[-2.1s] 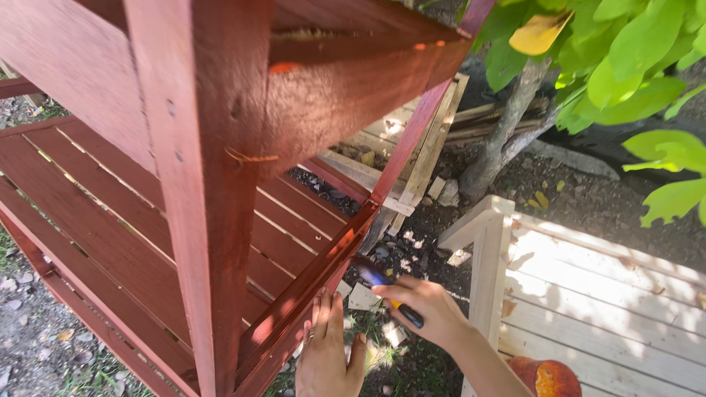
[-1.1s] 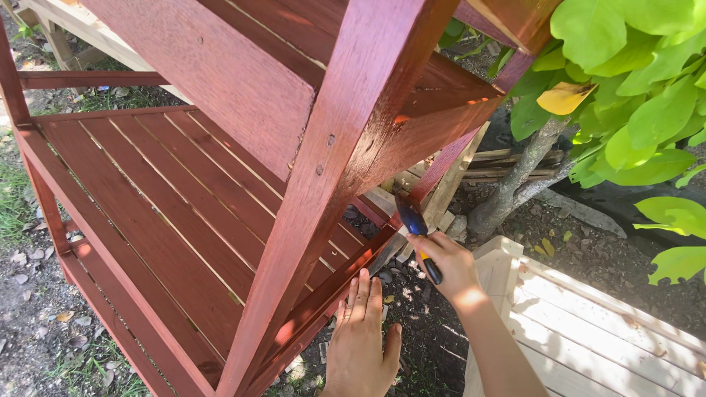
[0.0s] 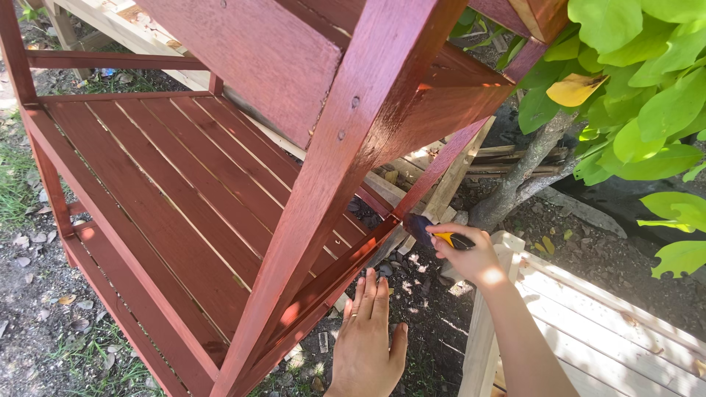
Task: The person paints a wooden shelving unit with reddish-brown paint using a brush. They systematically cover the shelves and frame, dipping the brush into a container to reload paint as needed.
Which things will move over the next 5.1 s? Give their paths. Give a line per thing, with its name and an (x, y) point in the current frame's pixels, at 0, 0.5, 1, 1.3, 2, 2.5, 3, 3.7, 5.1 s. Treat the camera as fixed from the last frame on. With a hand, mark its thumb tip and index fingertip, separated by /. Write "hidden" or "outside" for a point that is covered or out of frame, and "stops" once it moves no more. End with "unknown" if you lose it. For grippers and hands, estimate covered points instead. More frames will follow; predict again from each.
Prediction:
paintbrush with yellow and black handle: (435, 234) (409, 248) (358, 324) (363, 335) outside outside outside (472, 258) outside
left hand: (400, 327)/(377, 281) (390, 347)/(365, 297) (344, 393)/(324, 333) outside/(316, 355) outside/(316, 379) outside outside (366, 153)/(372, 122) (413, 312)/(440, 276)
right hand: (435, 242)/(429, 229) (404, 260)/(400, 243) (343, 339)/(336, 316) (353, 338)/(346, 315) outside outside outside (480, 268)/(481, 242) outside/(601, 377)

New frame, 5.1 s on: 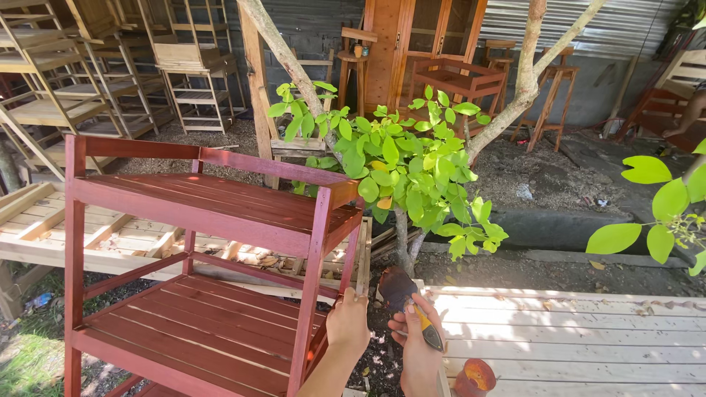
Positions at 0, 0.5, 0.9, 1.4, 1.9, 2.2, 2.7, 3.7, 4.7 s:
paintbrush with yellow and black handle: (411, 309) (398, 286) (389, 249) (381, 233) (359, 226) (369, 227) (378, 226) (422, 333) (468, 349)
left hand: (358, 322)/(361, 301) (365, 307)/(363, 274) (374, 286)/(370, 251) (369, 284)/(358, 258) (371, 277)/(363, 251) (367, 276)/(359, 251) (368, 275)/(361, 251) (375, 340)/(367, 299) (404, 320)/(399, 309)
right hand: (410, 309)/(414, 297) (389, 291)/(392, 278) (386, 259)/(382, 247) (379, 242)/(375, 233) (364, 236)/(352, 224) (372, 235)/(362, 226) (386, 248)/(373, 228) (424, 340)/(424, 330) (475, 353)/(472, 342)

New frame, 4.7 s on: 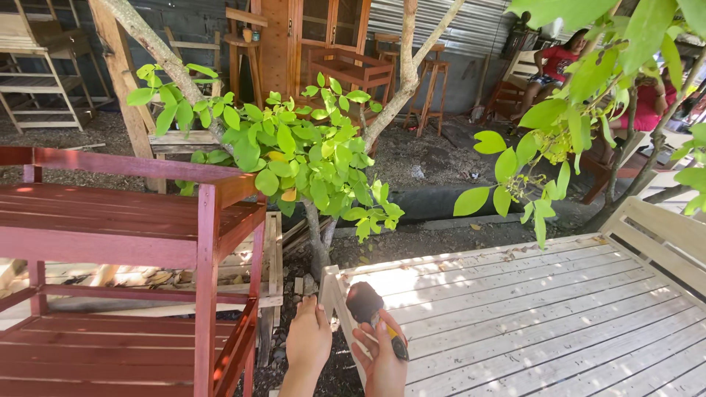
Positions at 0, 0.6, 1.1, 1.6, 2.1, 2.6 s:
paintbrush with yellow and black handle: (378, 320) (321, 317) (273, 337) (193, 370) outside outside
left hand: (318, 307)/(313, 297) (262, 320)/(255, 304) (209, 358)/(193, 342) (127, 393)/(103, 374) outside outside
right hand: (384, 322)/(382, 313) (329, 323)/(326, 311) (282, 344)/(278, 335) (196, 375)/(199, 364) outside outside

